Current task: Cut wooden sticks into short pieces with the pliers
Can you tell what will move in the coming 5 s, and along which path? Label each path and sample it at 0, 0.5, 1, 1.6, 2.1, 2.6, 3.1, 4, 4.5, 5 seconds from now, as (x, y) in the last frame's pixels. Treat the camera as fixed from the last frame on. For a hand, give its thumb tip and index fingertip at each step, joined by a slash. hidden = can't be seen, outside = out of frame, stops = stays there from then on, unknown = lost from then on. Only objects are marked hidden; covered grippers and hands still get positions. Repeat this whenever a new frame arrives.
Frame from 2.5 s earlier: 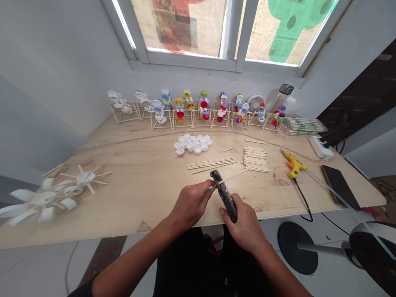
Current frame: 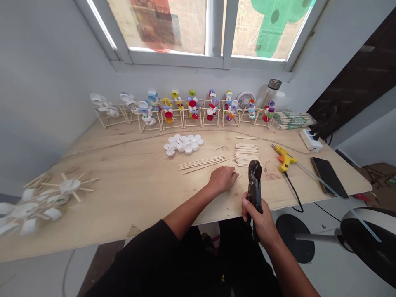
black cutting pliers: (254, 191) (258, 189) (256, 189) (255, 190) (255, 190) (259, 190) (266, 189) (247, 188) (245, 187) (244, 186)
thin wooden stick: (237, 176) (237, 180) (230, 185) (230, 185) (231, 185) (233, 183) (252, 161) hidden hidden hidden
short wooden stick: (213, 178) (227, 177) (222, 176) (216, 175) hidden hidden hidden hidden hidden hidden
left hand: (237, 174)/(233, 179) (229, 184)/(229, 184) (224, 185)/(225, 187) (220, 182)/(220, 186) (224, 188)/(222, 188) (225, 183)/(225, 185) (243, 159)/(245, 160) (204, 161)/(204, 160) (207, 167)/(209, 167) (200, 164)/(206, 166)
right hand: (243, 198)/(243, 202) (247, 196)/(247, 200) (246, 198)/(246, 201) (244, 198)/(244, 201) (244, 198)/(244, 200) (248, 195)/(247, 198) (256, 193)/(253, 195) (235, 195)/(234, 198) stops

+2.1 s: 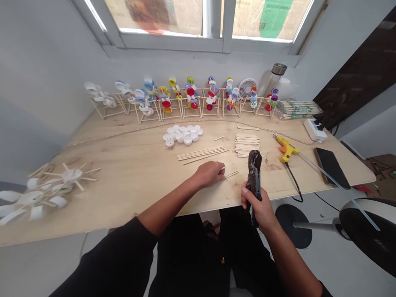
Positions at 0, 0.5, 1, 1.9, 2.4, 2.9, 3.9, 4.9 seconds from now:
black cutting pliers: (254, 180) (258, 180) (266, 179) (245, 178) (244, 177) (242, 176) (239, 178) (239, 179)
thin wooden stick: (230, 175) (232, 174) (252, 151) hidden hidden hidden hidden hidden
long wooden skewer: hidden hidden hidden hidden hidden hidden (207, 167) (147, 150)
left hand: (223, 178)/(221, 178) (224, 173)/(224, 176) (243, 149)/(245, 151) (203, 151)/(204, 151) (206, 158)/(208, 157) (199, 155)/(205, 156) (199, 167)/(200, 169) (159, 151)/(158, 150)
right hand: (243, 188)/(243, 190) (246, 185)/(245, 188) (254, 184)/(252, 185) (233, 185)/(233, 188) (232, 184)/(232, 187) (230, 184)/(231, 187) (227, 185)/(228, 188) (227, 188)/(227, 189)

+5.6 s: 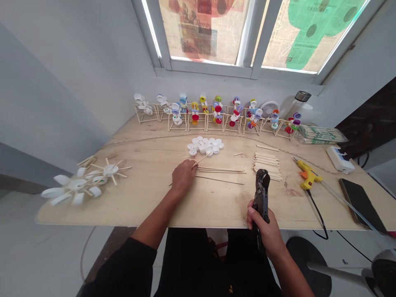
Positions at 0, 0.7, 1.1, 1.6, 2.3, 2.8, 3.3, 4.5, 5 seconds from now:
long wooden skewer: (194, 166) (196, 168) (196, 168) (193, 170) (196, 172) (200, 171) (201, 172) (194, 168) (195, 167)
left hand: (197, 166)/(197, 169) (198, 169)/(198, 172) (198, 169)/(198, 172) (193, 173)/(193, 176) (198, 174)/(197, 176) (205, 176)/(203, 166) (206, 174)/(205, 169) (196, 170)/(195, 172) (197, 170)/(195, 172)

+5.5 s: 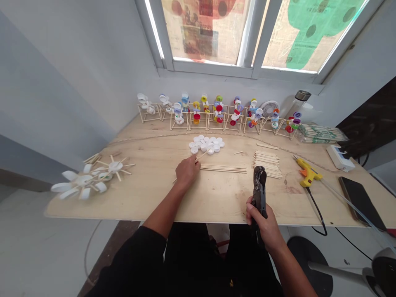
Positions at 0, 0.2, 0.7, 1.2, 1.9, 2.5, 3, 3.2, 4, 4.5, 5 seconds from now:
black cutting pliers: (259, 196) (259, 196) (259, 198) (259, 197) (244, 195) (241, 200) (244, 201) (247, 201) (255, 206) (258, 205) (255, 203)
long wooden skewer: (196, 163) (196, 162) (190, 158) (165, 164) (188, 179) (198, 183) (201, 183) (206, 183) (197, 168) (200, 171) (202, 170)
short wooden stick: hidden hidden hidden hidden (209, 205) (219, 209) (222, 211) hidden hidden hidden hidden
left hand: (198, 164)/(197, 164) (198, 164)/(197, 164) (194, 157)/(192, 163) (176, 162)/(178, 179) (195, 170)/(203, 193) (205, 173)/(214, 194) (209, 174)/(217, 194) (220, 179)/(225, 189) (204, 181)/(205, 183) (204, 182)/(205, 184) (205, 182)/(205, 186)
right hand: (248, 204)/(247, 205) (248, 205)/(247, 206) (248, 204)/(247, 206) (248, 204)/(247, 206) (232, 203)/(232, 201) (225, 208)/(224, 211) (227, 207)/(228, 208) (231, 205)/(231, 205) (239, 209)/(240, 205) stops

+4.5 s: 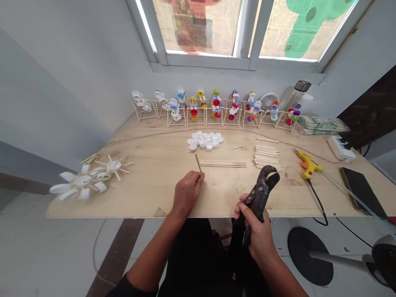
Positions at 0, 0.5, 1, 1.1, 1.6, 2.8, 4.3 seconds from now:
black cutting pliers: (258, 199) (255, 197) (249, 192) (249, 192) (241, 199) (237, 201) (243, 197)
long wooden skewer: (199, 167) (201, 166) (203, 161) (206, 162) (227, 170) (240, 181) (238, 181)
left hand: (203, 178)/(204, 180) (204, 178)/(204, 182) (204, 177)/(203, 184) (206, 179)/(204, 187) (215, 193)/(205, 205) (212, 194)/(205, 202) (216, 191)/(212, 196)
right hand: (241, 204)/(242, 200) (240, 204)/(240, 199) (237, 206)/(237, 200) (239, 207)/(239, 201) (241, 213)/(240, 207) (236, 215)/(235, 210) (234, 212)/(234, 206)

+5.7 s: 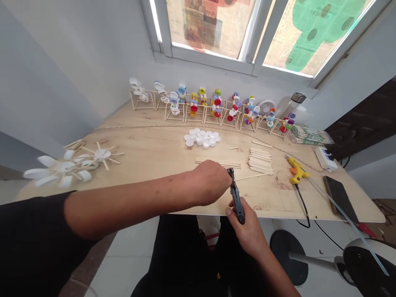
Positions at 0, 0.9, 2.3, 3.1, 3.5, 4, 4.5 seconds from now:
black cutting pliers: (236, 196) (236, 193) (236, 191) (233, 189) (234, 191) (232, 194) (231, 196)
left hand: (212, 190)/(215, 193) (213, 181)/(218, 180) (221, 176)/(225, 172) (223, 175)/(225, 169) (221, 175)/(224, 173) (214, 180)/(221, 182) (213, 184)/(221, 186)
right hand: (229, 210)/(229, 210) (228, 203)/(232, 208) (227, 202)/(230, 209) (226, 199)/(228, 206) (225, 202)/(228, 208) (226, 204)/(227, 208) (225, 205)/(229, 212)

